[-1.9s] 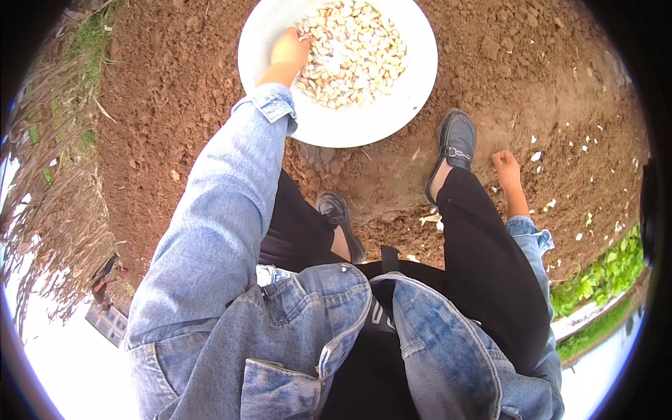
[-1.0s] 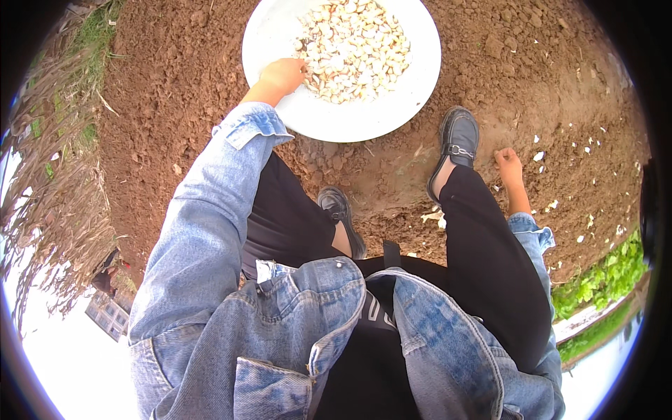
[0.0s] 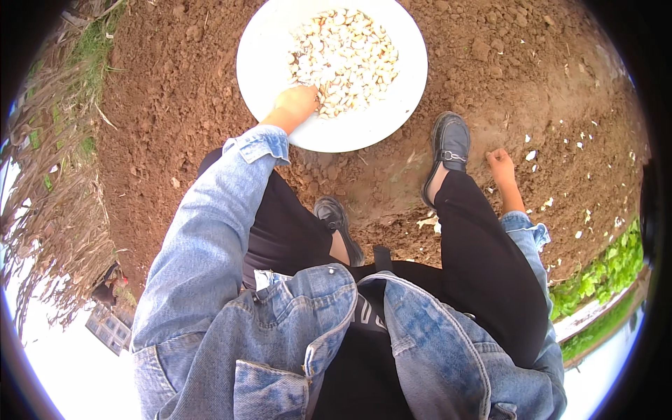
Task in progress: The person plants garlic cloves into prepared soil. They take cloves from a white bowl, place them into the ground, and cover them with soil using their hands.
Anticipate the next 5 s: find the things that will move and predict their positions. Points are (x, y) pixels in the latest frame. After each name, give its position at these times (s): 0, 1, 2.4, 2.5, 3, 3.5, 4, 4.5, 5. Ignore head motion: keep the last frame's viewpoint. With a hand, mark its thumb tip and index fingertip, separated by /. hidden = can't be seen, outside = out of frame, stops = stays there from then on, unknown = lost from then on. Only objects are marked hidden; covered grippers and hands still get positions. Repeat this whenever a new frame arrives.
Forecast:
handful of garlic cloves: hidden hidden (351, 74) (347, 74) (358, 39) (393, 28) (373, 36) (490, 1) (508, 22)
garlic clove: hidden hidden (377, 59) (368, 56) (567, 131) (580, 154) (540, 34) hidden hidden
left hand: (317, 103)/(310, 97) (352, 13)/(348, 13) (342, 46)/(360, 50) (339, 47)/(359, 54) (342, 9)/(360, 12) (379, 2)/(390, 6) (351, 9)/(372, 9) outside (503, 4)/(512, 12)
right hand: (487, 153)/(491, 158) (489, 120)/(488, 122) (381, 62)/(364, 60) (377, 55)/(356, 56) (571, 144)/(569, 129) (579, 161)/(579, 152) (541, 34)/(543, 35) (530, 39)/(532, 39) (528, 28)/(523, 16)

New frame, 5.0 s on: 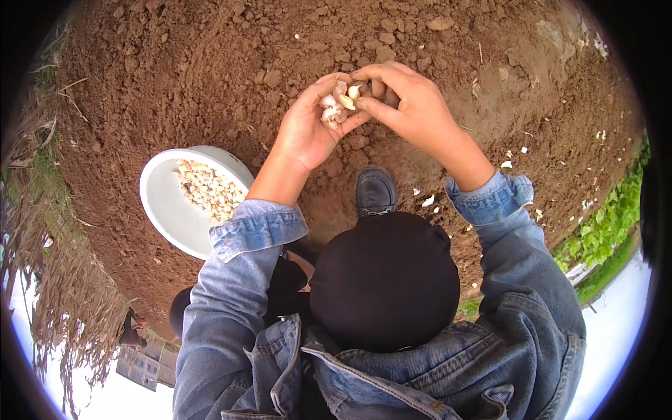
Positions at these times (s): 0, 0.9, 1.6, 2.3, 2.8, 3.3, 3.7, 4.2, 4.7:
handful of garlic cloves: (336, 105) (339, 117) (341, 101) (324, 108) (308, 112) (291, 113) (268, 119) (262, 119) (249, 125)
garlic clove: (354, 91) (462, 20) hidden hidden hidden hidden hidden hidden hidden
garlic clove: hidden (353, 112) (360, 95) (477, 7) hidden hidden hidden hidden hidden
left hand: (326, 78)/(346, 77) (335, 94)/(351, 92) (327, 78)/(347, 79) (315, 86)/(331, 84) (296, 92)/(310, 90) (275, 92)/(291, 87) (251, 101)/(265, 94) (246, 103)/(261, 96) (231, 110)/(243, 103)
right hand: (365, 101)/(360, 80) (462, 20)/(468, 22) (359, 104)/(362, 89) (479, 7)/(481, 7) outside (352, 110)/(350, 95) (393, 56)/(400, 26) (317, 123)/(294, 112) (350, 0)/outside

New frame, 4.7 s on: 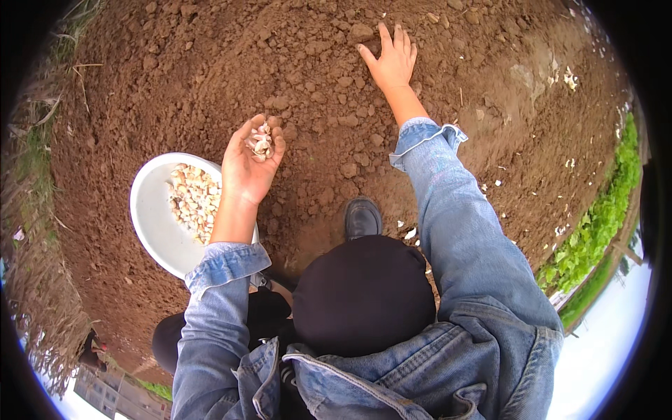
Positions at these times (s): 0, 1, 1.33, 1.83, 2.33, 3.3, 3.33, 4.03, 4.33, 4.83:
handful of garlic cloves: (260, 141) (276, 132) (278, 144) hidden hidden (169, 260) (170, 252) (161, 212) (172, 207) hidden
garlic clove: hidden hidden (288, 128) (272, 127) (233, 197) (200, 279) (198, 280) (196, 294) (194, 295) (196, 300)
left hand: (247, 123)/(259, 119) (255, 110)/(284, 96) (272, 118)/(290, 114) (103, 219)/(111, 223) (152, 268)/(154, 260) (171, 251)/(167, 247) (171, 242)/(167, 238) (149, 208)/(158, 207) (162, 197)/(167, 189) (197, 171)/(195, 160)
right hand: (358, 45)/(380, 22) (312, 96)/(303, 83) (294, 134)/(291, 122) (257, 153)/(245, 137) (157, 320)/(145, 309) (212, 281)/(191, 277) (210, 284)/(189, 280) (209, 299)/(186, 293) (207, 300)/(185, 295) (207, 304)/(187, 299)

